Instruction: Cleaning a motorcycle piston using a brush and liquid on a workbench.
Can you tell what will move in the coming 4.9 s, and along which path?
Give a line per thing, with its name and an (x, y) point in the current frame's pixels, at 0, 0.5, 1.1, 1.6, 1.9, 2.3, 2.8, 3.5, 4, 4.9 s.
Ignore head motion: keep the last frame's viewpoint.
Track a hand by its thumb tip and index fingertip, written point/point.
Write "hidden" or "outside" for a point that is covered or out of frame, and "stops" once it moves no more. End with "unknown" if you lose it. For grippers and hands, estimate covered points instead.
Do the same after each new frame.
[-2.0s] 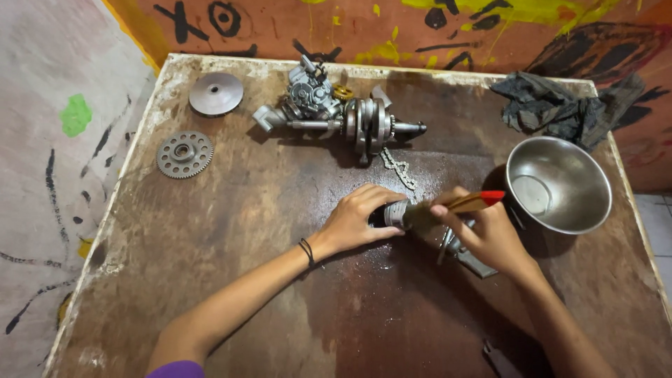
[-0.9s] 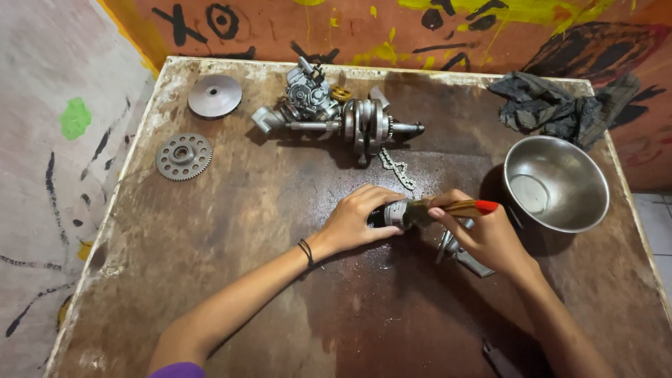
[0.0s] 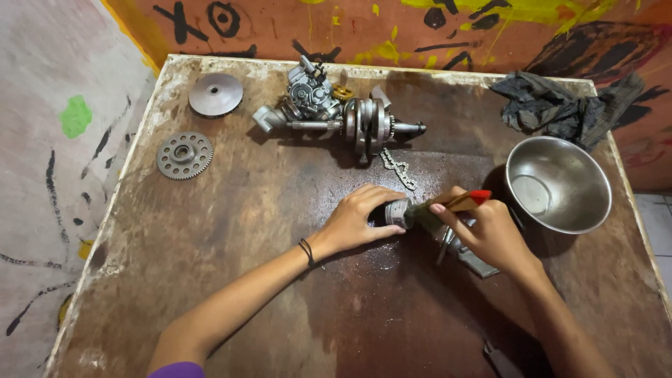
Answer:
wooden paintbrush with red tip: (449, 206) (454, 208) (446, 208) (449, 206) (448, 210) (460, 195) (451, 209) (437, 218) (437, 215) (429, 224)
right hand: (438, 211)/(438, 204) (436, 212)/(435, 202) (434, 213)/(433, 206) (436, 213)/(435, 210) (434, 217)/(432, 215) (454, 193)/(445, 195) (435, 214)/(435, 210) (426, 229)/(425, 220) (425, 225)/(421, 211) (415, 233)/(411, 221)

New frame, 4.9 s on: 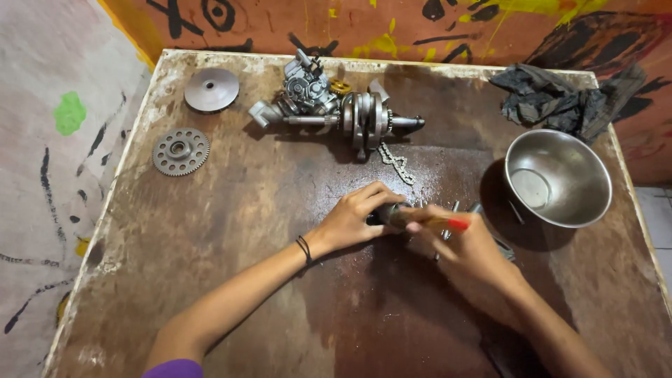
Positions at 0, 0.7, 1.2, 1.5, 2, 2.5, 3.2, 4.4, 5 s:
wooden paintbrush with red tip: (426, 218) (450, 205) (435, 207) (443, 215) (433, 214) (442, 210) (453, 207) (440, 213) (430, 224)
left hand: (397, 231)/(403, 202) (398, 228)/(399, 196) (398, 222)/(394, 192) (396, 225)/(397, 198) (399, 226)/(394, 195) (395, 225)/(386, 194) (397, 228)/(382, 197) (395, 232)/(395, 197) (392, 229)/(392, 195)
right hand: (412, 228)/(408, 216) (436, 206)/(434, 204) (423, 214)/(419, 204) (429, 227)/(423, 213) (422, 224)/(413, 206) (425, 214)/(422, 205) (437, 208)/(434, 192) (431, 226)/(421, 216) (426, 240)/(412, 227)

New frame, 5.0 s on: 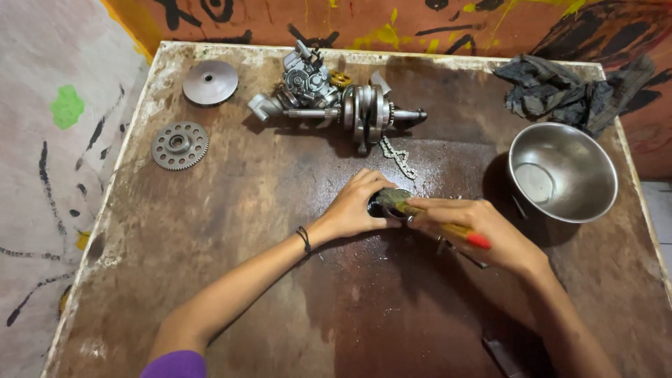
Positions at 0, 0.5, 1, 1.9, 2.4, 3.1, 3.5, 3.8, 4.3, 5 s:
wooden paintbrush with red tip: (433, 218) (438, 209) (453, 213) (448, 213) (442, 212) (443, 210) (448, 208) (453, 202) stops
left hand: (393, 224)/(394, 189) (395, 226)/(393, 192) (401, 235)/(403, 195) (390, 225)/(398, 193) (393, 224)/(402, 193) (395, 224)/(404, 195) (399, 226)/(407, 199) stops
right hand: (428, 234)/(414, 221) (432, 215)/(420, 206) (438, 227)/(429, 222) (435, 221)/(429, 204) (425, 217)/(427, 205) (431, 214)/(435, 212) (436, 210)/(438, 210) (441, 200)/(443, 206) (440, 203)/(442, 205) (440, 207)/(444, 211)

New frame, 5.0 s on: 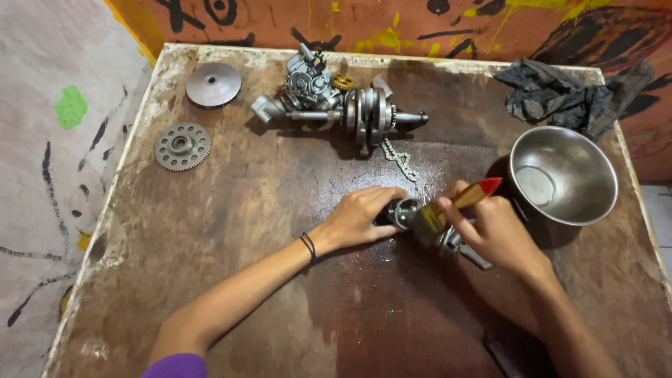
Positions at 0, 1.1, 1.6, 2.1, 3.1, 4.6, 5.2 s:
right hand: (441, 208)/(446, 212) (433, 211)/(433, 206) (438, 208)/(437, 205) (441, 204)/(439, 197) (438, 209)/(439, 207) stops

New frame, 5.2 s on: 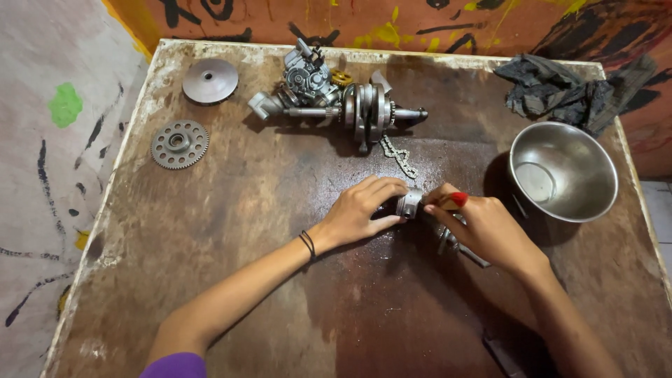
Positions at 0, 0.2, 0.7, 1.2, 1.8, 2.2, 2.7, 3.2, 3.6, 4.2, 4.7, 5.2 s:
small metal piston: (410, 204) (410, 205) (404, 204) (398, 209) stops
wooden paintbrush with red tip: (443, 207) (445, 206) (466, 196) (468, 192) (454, 202) (452, 210) (450, 213) (451, 211) (452, 212) (449, 212) (454, 209) (450, 215)
left hand: (398, 221)/(403, 192) (400, 223)/(405, 197) (398, 220)/(400, 192) (390, 226)/(404, 190) (390, 220)/(405, 183) (383, 221)/(410, 187) (386, 222)/(411, 185) stops
right hand: (431, 213)/(434, 205) (434, 210)/(435, 207) (455, 196)/(454, 192) (459, 190)/(456, 186) (432, 213)/(427, 200) (434, 214)/(424, 211) (433, 217)/(435, 207) (434, 214)/(440, 209) (435, 216)/(439, 211) (434, 216)/(440, 209) (437, 212)/(439, 205) (431, 218)/(433, 216)

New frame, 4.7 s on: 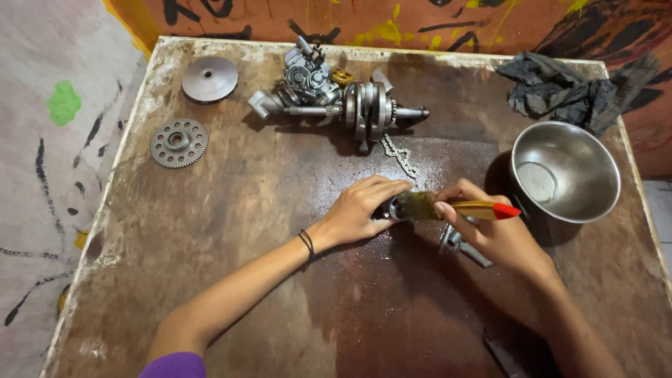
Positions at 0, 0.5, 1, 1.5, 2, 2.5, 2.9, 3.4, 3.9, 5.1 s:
wooden paintbrush with red tip: (456, 209) (452, 216) (450, 217) (451, 212) (450, 220) (452, 235) (451, 219) (449, 216) (447, 220) (440, 231)
left hand: (396, 223)/(411, 183) (390, 222)/(412, 184) (391, 224)/(413, 189) (389, 223)/(414, 189) (376, 218)/(412, 187) (386, 224)/(411, 185) (384, 217)/(410, 184) (389, 221)/(412, 189) (398, 224)/(412, 185) (395, 226)/(403, 184)
right hand: (439, 213)/(441, 206) (433, 218)/(435, 217) (432, 216)/(435, 217) (435, 209)/(437, 213) (441, 226)/(432, 213) (428, 245)/(417, 216) (428, 232)/(430, 208) (433, 217)/(423, 215) (426, 223)/(426, 209) (421, 232)/(421, 213)

